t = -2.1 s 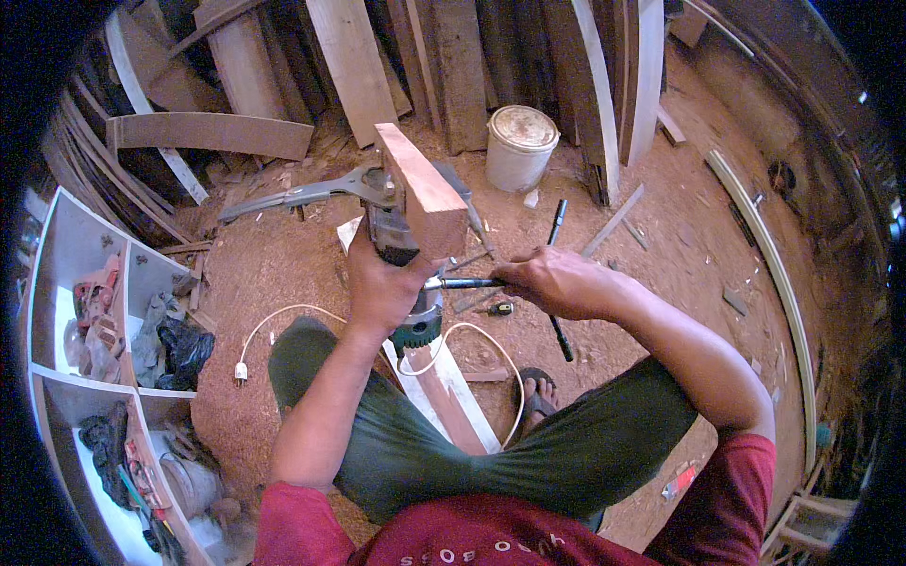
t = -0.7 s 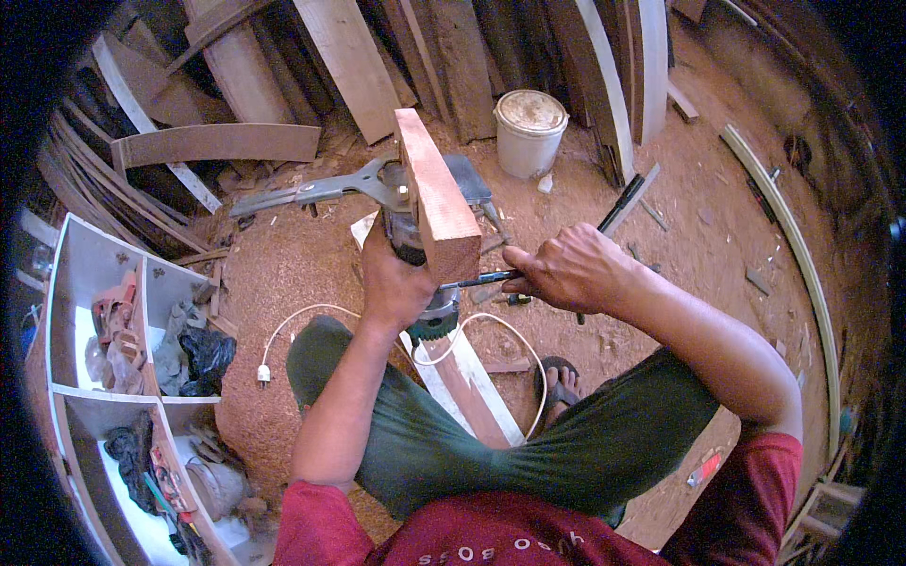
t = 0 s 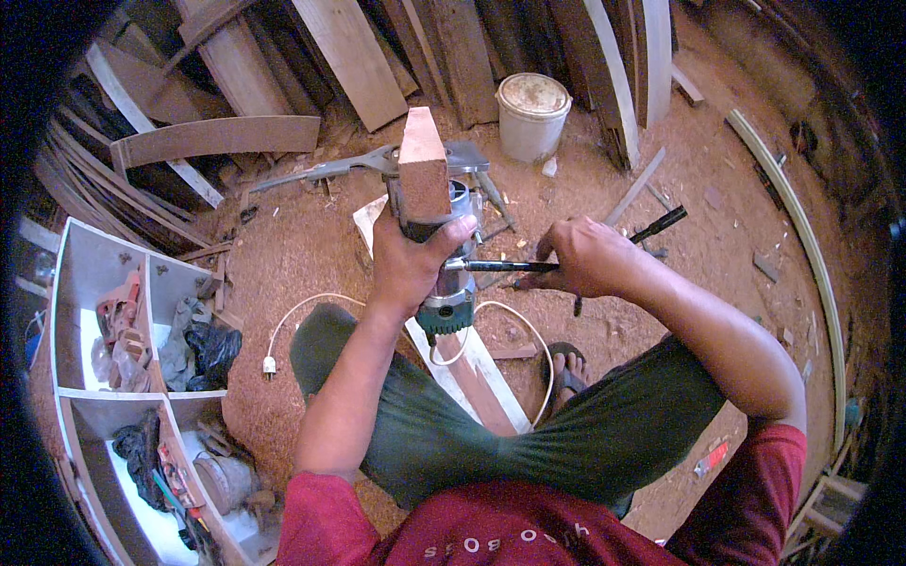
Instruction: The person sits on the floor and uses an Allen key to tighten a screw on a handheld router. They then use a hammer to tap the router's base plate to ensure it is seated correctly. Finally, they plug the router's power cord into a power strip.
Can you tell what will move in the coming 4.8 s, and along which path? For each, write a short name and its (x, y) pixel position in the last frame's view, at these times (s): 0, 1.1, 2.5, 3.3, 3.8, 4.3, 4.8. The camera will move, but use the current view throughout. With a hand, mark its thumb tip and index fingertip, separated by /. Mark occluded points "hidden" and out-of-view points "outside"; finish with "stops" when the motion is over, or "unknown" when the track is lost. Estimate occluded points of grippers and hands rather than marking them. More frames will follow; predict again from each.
green and silver trim router with wooden fence: (444, 243) (420, 227) (444, 240) (429, 237) (427, 234) (462, 248) (454, 242)
black Y-shaped socket wrench: (583, 265) (580, 213) (593, 219) (594, 224) (600, 228) (573, 256) (550, 256)
left hand: (475, 224)/(444, 200) (433, 219)/(397, 178) (470, 204)/(467, 205) (438, 191)/(448, 192) (411, 188)/(444, 192) (439, 200)/(481, 205) (434, 195)/(463, 201)
right hand: (525, 289)/(554, 259) (569, 193)/(569, 174) (596, 210)/(587, 221) (594, 252)/(581, 241) (567, 219)/(569, 189) (510, 280)/(513, 247) (500, 262)/(484, 238)

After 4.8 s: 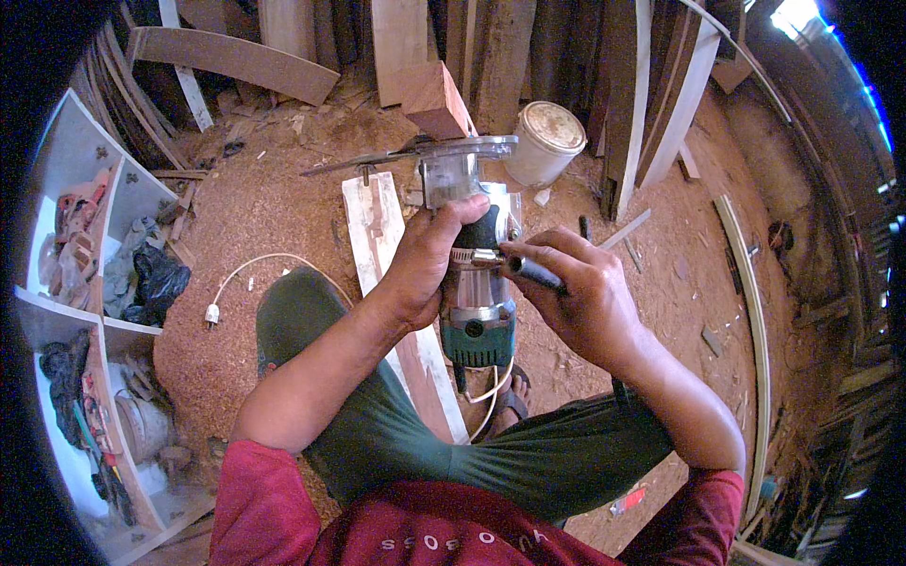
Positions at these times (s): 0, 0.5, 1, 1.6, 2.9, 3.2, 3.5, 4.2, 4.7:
black Y-shaped socket wrench: (569, 286) (575, 272) (579, 282) (588, 280) (574, 275) (585, 279) (575, 273) (579, 281) (576, 284)
left hand: (475, 196)/(494, 210) (478, 199)/(495, 210) (487, 228)/(498, 221) (473, 226)/(499, 224) (482, 233)/(488, 216) (489, 242)/(492, 219) (489, 250)/(488, 220) (481, 243)/(487, 220) (478, 242)/(486, 220)
right hand: (520, 279)/(512, 252) (516, 275)/(519, 251) (536, 283)/(527, 250) (543, 278)/(538, 254) (532, 271)/(533, 254) (549, 285)/(536, 255) (535, 283)/(543, 266) (535, 280)/(538, 264) (537, 283)/(531, 259)

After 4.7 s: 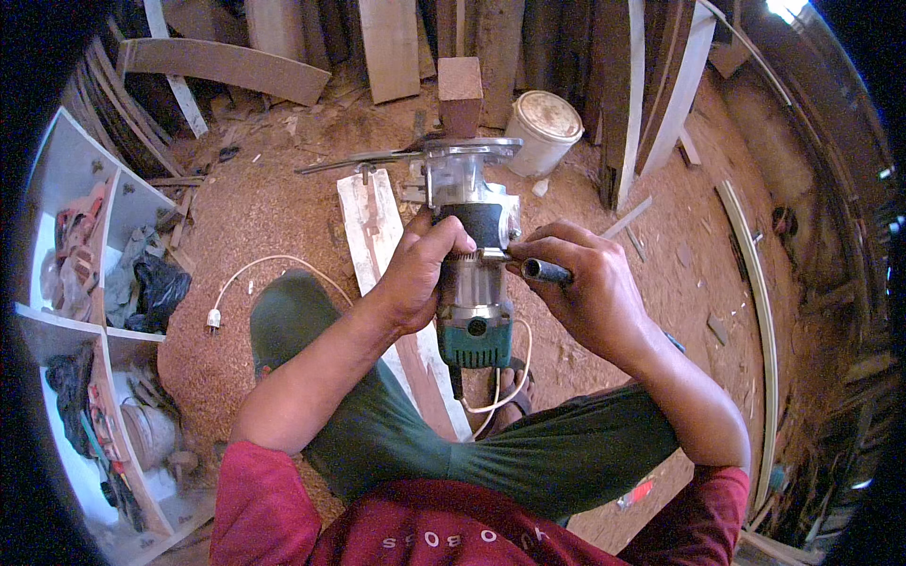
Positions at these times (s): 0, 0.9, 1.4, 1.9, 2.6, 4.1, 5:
black Y-shaped socket wrench: (571, 277) (574, 266) (582, 261) (584, 255) (592, 260) (585, 259) (582, 257)
left hand: (466, 237)/(476, 214) (463, 236)/(477, 222) (480, 226)/(488, 210) (487, 234)/(490, 211) (479, 223)/(489, 212) (480, 219)/(493, 216) (482, 220)/(494, 221)
right hand: (530, 278)/(522, 253) (527, 268)/(537, 246) (528, 261)/(537, 240) (524, 264)/(529, 242) (525, 253)/(530, 235) (521, 262)/(530, 247) (520, 265)/(524, 247)

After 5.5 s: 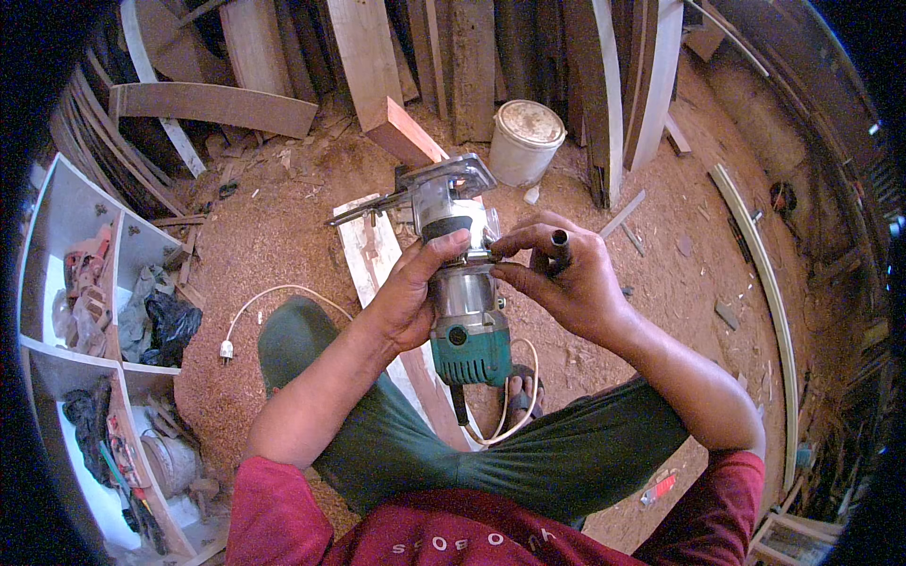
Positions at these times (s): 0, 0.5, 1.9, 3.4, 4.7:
green and silver trim router with wooden fence: (457, 258) (464, 259) (470, 266) (486, 370) (456, 370)
black Y-shaped socket wrench: (559, 258) (581, 254) (576, 279) (583, 350) (567, 352)
left hand: (458, 233)/(476, 232) (446, 217)/(486, 227) (487, 298)/(492, 226) (488, 363)/(437, 291) (470, 363)/(417, 357)
right hand: (498, 273)/(502, 250) (531, 259)/(529, 243) (543, 249)/(548, 237) (549, 351)/(550, 336) (519, 381)/(508, 359)

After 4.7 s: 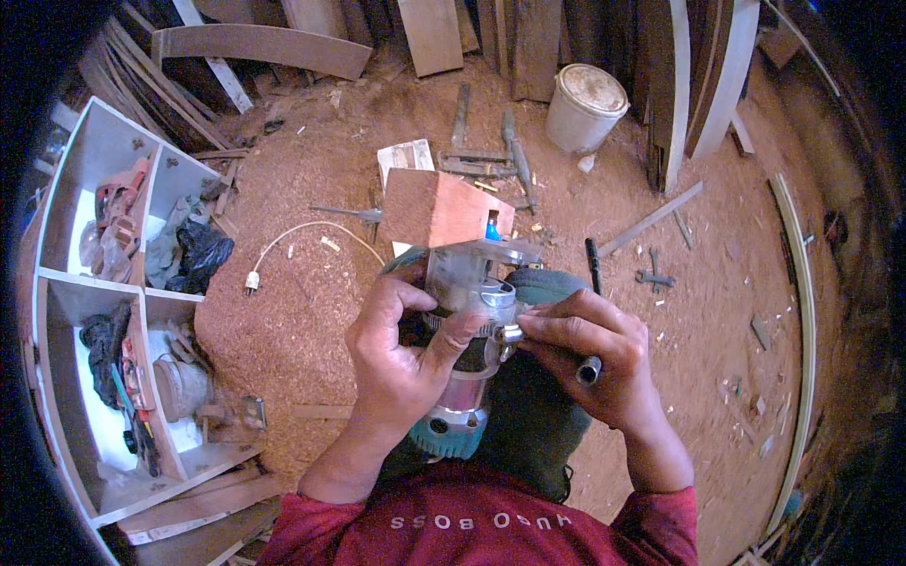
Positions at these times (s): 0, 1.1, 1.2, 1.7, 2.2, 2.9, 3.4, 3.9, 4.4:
green and silver trim router with wooden fence: (467, 328) (457, 327) (455, 325) (454, 325) (454, 324) (451, 323) (452, 320) (459, 313) (462, 308)
black Y-shaped socket wrench: (592, 333) (586, 330) (585, 330) (584, 330) (582, 330) (575, 324) (567, 324) (580, 315) (640, 331)
left hand: (482, 323)/(428, 307) (413, 355)/(442, 315) (411, 356)/(442, 314) (413, 353)/(443, 312) (415, 361)/(442, 318) (421, 350)/(448, 320) (429, 362)/(458, 326) (468, 354)/(466, 326) (450, 325)/(453, 296)
right hand: (534, 353)/(526, 327) (538, 349)/(516, 317) (541, 352)/(513, 316) (537, 353)/(512, 317) (541, 358)/(514, 317) (538, 364)/(505, 322) (525, 368)/(488, 334) (510, 355)/(505, 324) (727, 276)/(705, 272)

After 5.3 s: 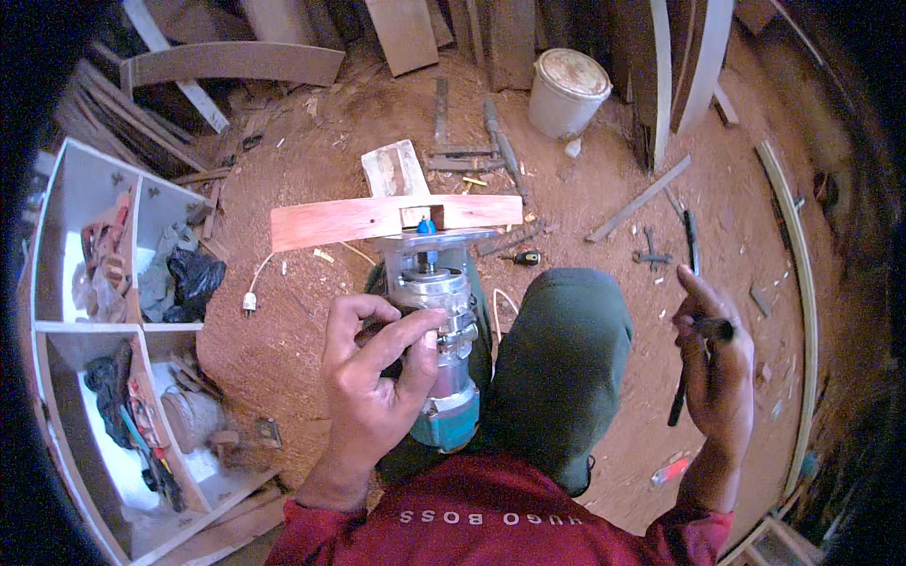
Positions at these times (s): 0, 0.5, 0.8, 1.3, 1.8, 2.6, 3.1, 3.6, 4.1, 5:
black Y-shaped socket wrench: (697, 325) (666, 304) (624, 322) (633, 366) (631, 345) (652, 325) (656, 335) (654, 329) (655, 333) (656, 354)
right hand: (691, 317)/(695, 261) (688, 309)/(674, 254) (594, 365)/(634, 265) (598, 384)/(602, 344) (594, 368)/(593, 336) (648, 340)/(649, 296) (644, 364)/(649, 308) (665, 330)/(670, 282) (658, 333)/(675, 299) (664, 337)/(678, 312)

